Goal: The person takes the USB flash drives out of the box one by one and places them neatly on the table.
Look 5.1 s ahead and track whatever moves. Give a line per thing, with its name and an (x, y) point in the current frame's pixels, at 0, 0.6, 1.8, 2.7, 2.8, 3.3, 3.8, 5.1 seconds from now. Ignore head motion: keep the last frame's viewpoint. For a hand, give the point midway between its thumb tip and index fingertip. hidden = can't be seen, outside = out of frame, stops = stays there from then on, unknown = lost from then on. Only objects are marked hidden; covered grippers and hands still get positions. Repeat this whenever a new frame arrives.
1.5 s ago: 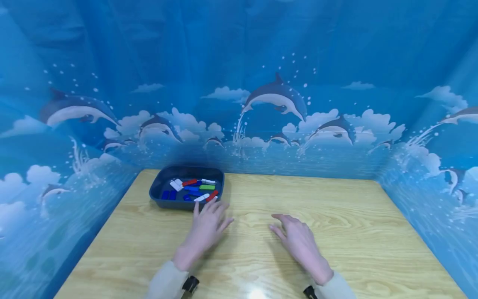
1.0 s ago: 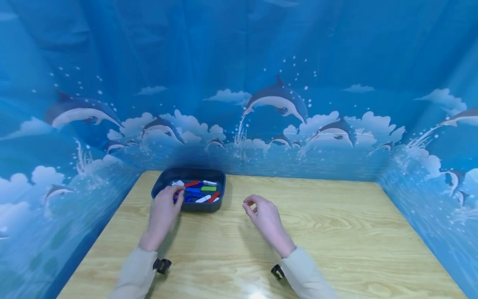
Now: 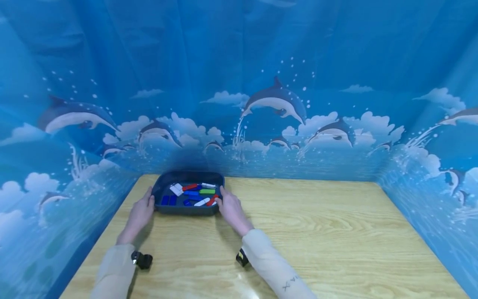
dark plastic box: (187, 193) (195, 193) (220, 194) (237, 193) (238, 192) (249, 192) (256, 192) (256, 200)
dark blue USB drive: (173, 200) (179, 202) (203, 201) (219, 200) (220, 200) (230, 200) (237, 200) (237, 208)
dark blue USB drive: (165, 200) (172, 202) (196, 201) (211, 200) (213, 200) (223, 200) (231, 200) (230, 208)
white USB drive: (176, 190) (182, 192) (204, 191) (219, 190) (221, 190) (230, 190) (236, 190) (236, 198)
dark blue USB drive: (188, 203) (196, 203) (219, 204) (235, 203) (237, 202) (247, 203) (253, 202) (254, 211)
left hand: (150, 192) (157, 194) (183, 193) (201, 192) (203, 192) (215, 192) (222, 192) (221, 198)
right hand: (217, 192) (226, 192) (251, 192) (268, 191) (270, 191) (281, 191) (289, 191) (291, 199)

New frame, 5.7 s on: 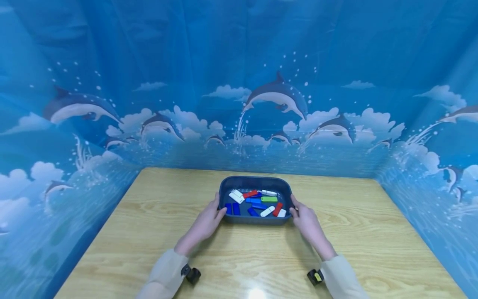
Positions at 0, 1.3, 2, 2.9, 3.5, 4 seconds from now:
dark plastic box: (255, 200) (255, 210) stops
dark blue USB drive: (236, 209) (235, 220) stops
dark blue USB drive: (229, 209) (227, 220) stops
dark blue USB drive: (253, 213) (252, 223) stops
left hand: (220, 200) (218, 211) (219, 211) (219, 207) (231, 188) (236, 210)
right hand: (292, 201) (293, 212) (271, 231) (271, 229) (272, 231) (273, 233)

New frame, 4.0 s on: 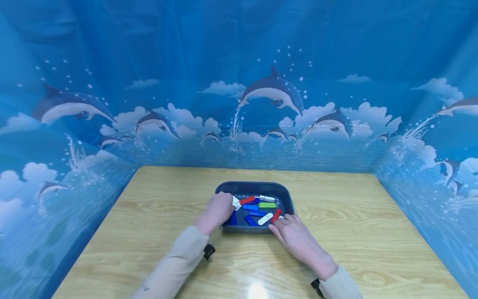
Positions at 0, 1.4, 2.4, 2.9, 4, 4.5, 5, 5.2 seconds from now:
dark blue USB drive: (233, 218) (237, 202) (193, 234) (195, 247) (194, 252) stops
left hand: (232, 207) (237, 204) (194, 231) (197, 244) (213, 214) (229, 205) unknown

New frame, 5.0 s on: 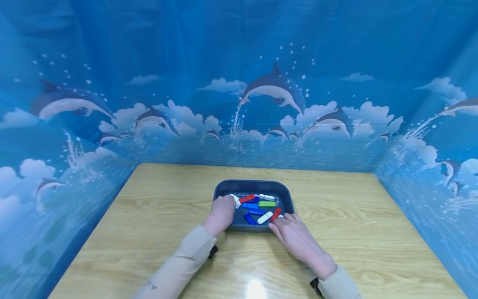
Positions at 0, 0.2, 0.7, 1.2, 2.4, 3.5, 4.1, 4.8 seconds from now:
dark blue USB drive: hidden hidden (238, 212) (240, 209) (208, 229) (202, 249) stops

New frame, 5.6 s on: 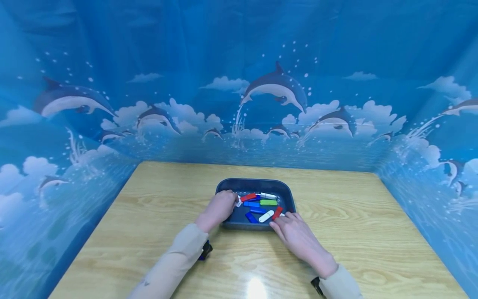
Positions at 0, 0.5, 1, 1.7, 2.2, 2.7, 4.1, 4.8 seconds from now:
white USB drive: (238, 203) (238, 204) (240, 205) (238, 204) (228, 210) (219, 230) (211, 252) (211, 252)
left hand: (236, 202) (234, 201) (241, 203) (240, 199) (230, 205) (220, 225) (211, 235) (227, 207)

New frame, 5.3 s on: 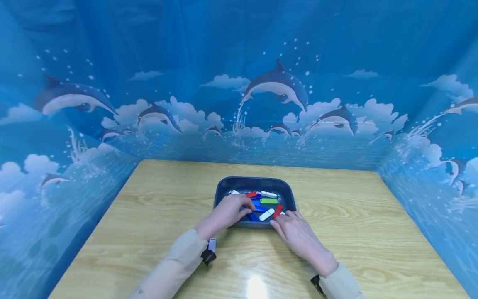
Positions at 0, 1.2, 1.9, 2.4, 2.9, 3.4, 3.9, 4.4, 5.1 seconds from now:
dark blue USB drive: (252, 217) (256, 209) (245, 207) (232, 223) (226, 241) (224, 246) (221, 249) stops
left hand: (253, 211) (254, 211) (243, 207) (231, 219) (227, 237) (226, 243) (223, 245) (218, 231) (233, 196)

